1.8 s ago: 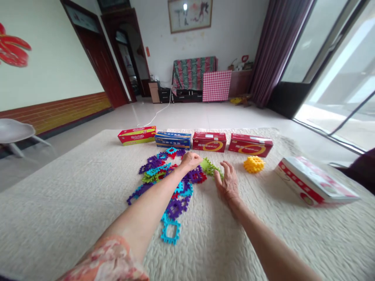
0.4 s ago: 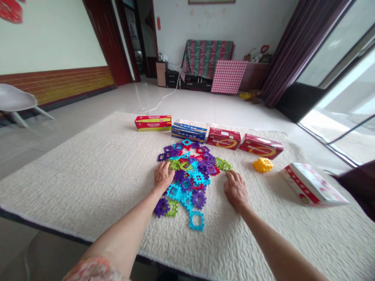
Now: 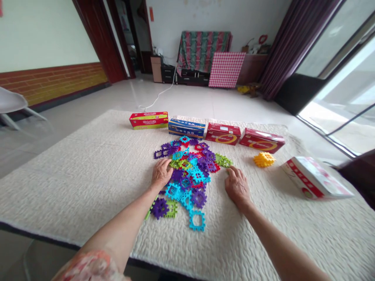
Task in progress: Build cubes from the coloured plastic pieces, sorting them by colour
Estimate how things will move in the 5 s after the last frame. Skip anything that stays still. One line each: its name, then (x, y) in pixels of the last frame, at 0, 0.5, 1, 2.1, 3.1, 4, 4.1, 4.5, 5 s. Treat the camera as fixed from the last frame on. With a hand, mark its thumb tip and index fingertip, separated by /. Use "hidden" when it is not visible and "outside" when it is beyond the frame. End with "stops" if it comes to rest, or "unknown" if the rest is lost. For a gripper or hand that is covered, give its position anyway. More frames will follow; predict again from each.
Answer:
purple toothed plastic piece: (159, 208) (159, 208) (159, 208) (181, 175) hidden hidden hidden hidden hidden
green open square piece: (171, 208) (171, 208) (170, 211) (200, 180) hidden hidden hidden hidden hidden
left hand: (170, 167)/(172, 160) (169, 167)/(172, 164) (155, 195)/(158, 183) (183, 179)/(181, 167) (191, 188)/(193, 177) (190, 186)/(196, 179) stops
right hand: (229, 176)/(226, 170) (230, 177)/(226, 169) (175, 218)/(170, 210) (208, 177)/(204, 175) (206, 202)/(201, 192) (207, 199)/(203, 190) stops

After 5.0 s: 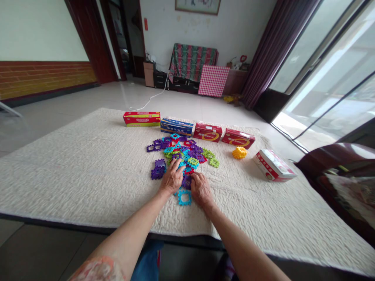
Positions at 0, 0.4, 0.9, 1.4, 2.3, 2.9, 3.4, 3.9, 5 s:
green square frame piece: (214, 162) (214, 162) (214, 162) (214, 162) (214, 162) (214, 162) (214, 162) (218, 166) (218, 170)
green square window piece: (193, 162) (193, 162) (193, 162) (193, 162) (193, 162) (193, 162) (193, 162) (193, 162) (194, 155)
left hand: (181, 173)/(186, 167) (181, 173)/(186, 167) (184, 167)/(190, 164) (185, 167)/(191, 163) (186, 157)/(186, 153) (185, 155)/(186, 154) (185, 155)/(186, 154) (185, 155)/(186, 154) (184, 153)/(185, 146)
right hand: (194, 181)/(190, 177) (194, 181)/(189, 175) (194, 181)/(190, 175) (195, 181)/(190, 174) (198, 181)/(194, 175) (204, 155)/(203, 151) (206, 154)/(206, 153) (217, 153)/(218, 149) (193, 158)/(193, 150)

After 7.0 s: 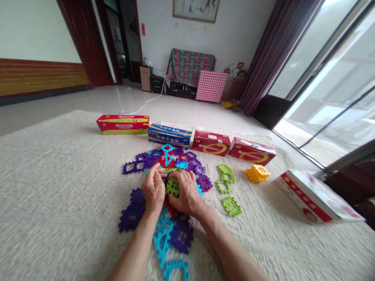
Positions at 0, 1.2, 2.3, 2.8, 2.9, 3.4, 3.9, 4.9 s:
green square window piece: (173, 187) (222, 174) hidden hidden hidden hidden hidden hidden
green toothed plastic piece: hidden (171, 170) (173, 171) (225, 176) hidden hidden hidden hidden
left hand: (157, 171)/(160, 165) (163, 170)/(166, 168) (176, 158)/(176, 157) (154, 157)/(159, 155) (154, 159)/(158, 157) (154, 164)/(160, 163) (159, 174)/(163, 166) (157, 179)/(164, 171)
right hand: (172, 194)/(170, 179) (172, 186)/(172, 180) (173, 180)/(176, 171) (219, 177)/(223, 170) (211, 177)/(211, 171) (175, 171)/(173, 170) (195, 164)/(192, 161) (173, 197)/(171, 187)

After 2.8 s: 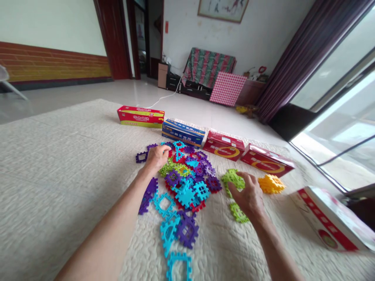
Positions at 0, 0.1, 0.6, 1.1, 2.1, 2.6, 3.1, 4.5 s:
green lattice plastic piece: hidden hidden hidden hidden (176, 169) (175, 170) (171, 158) (226, 170)
left hand: (167, 152)/(171, 151) (166, 153)/(170, 152) (166, 158)/(171, 158) (170, 168)/(174, 161) (167, 173)/(174, 166) (166, 172)/(172, 168) (174, 159)/(175, 152) (172, 167)/(173, 164)
right hand: (230, 181)/(235, 174) (222, 180)/(223, 174) (185, 168)/(183, 167) (207, 165)/(203, 161) (182, 192)/(181, 183) (187, 190)/(184, 185) (192, 190)/(188, 190) (229, 175)/(235, 163)

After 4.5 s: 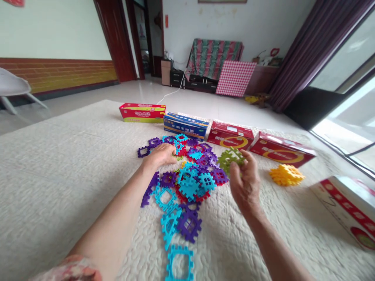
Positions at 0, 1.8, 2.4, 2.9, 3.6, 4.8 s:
green lattice plastic piece: (231, 160) (256, 183) stops
green toothed plastic piece: (178, 162) (181, 170) (175, 147) hidden hidden hidden
left hand: (174, 161)/(175, 157) (177, 170)/(175, 170) (169, 147)/(172, 144) (213, 182)/(216, 163) (193, 171)/(198, 163) (210, 175)/(206, 176)
right hand: (233, 165)/(241, 152) (269, 180)/(262, 174) (269, 179)/(262, 175) (272, 179)/(265, 174) (270, 179)/(263, 174) (269, 179)/(262, 175)

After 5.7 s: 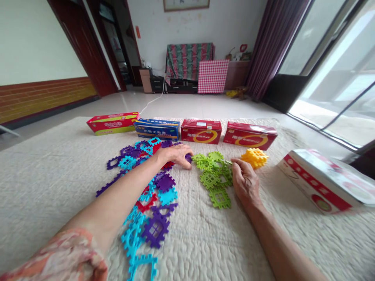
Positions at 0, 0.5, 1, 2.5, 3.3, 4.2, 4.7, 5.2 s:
small solid green piece: hidden hidden hidden (251, 168) (263, 181) (276, 183) hidden hidden
small green square piece: hidden hidden hidden (243, 194) (243, 194) (246, 196) (266, 182) (260, 182)
left hand: (188, 167)/(192, 158) (211, 157)/(211, 151) (217, 168)/(218, 167) (211, 165)/(214, 165) stops
right hand: (235, 164)/(230, 161) (237, 165)/(231, 160) (229, 168)/(225, 165) (259, 174)/(258, 170) (265, 190)/(266, 184) (247, 204)/(244, 192) (262, 182)/(266, 177) (260, 188)/(263, 175)

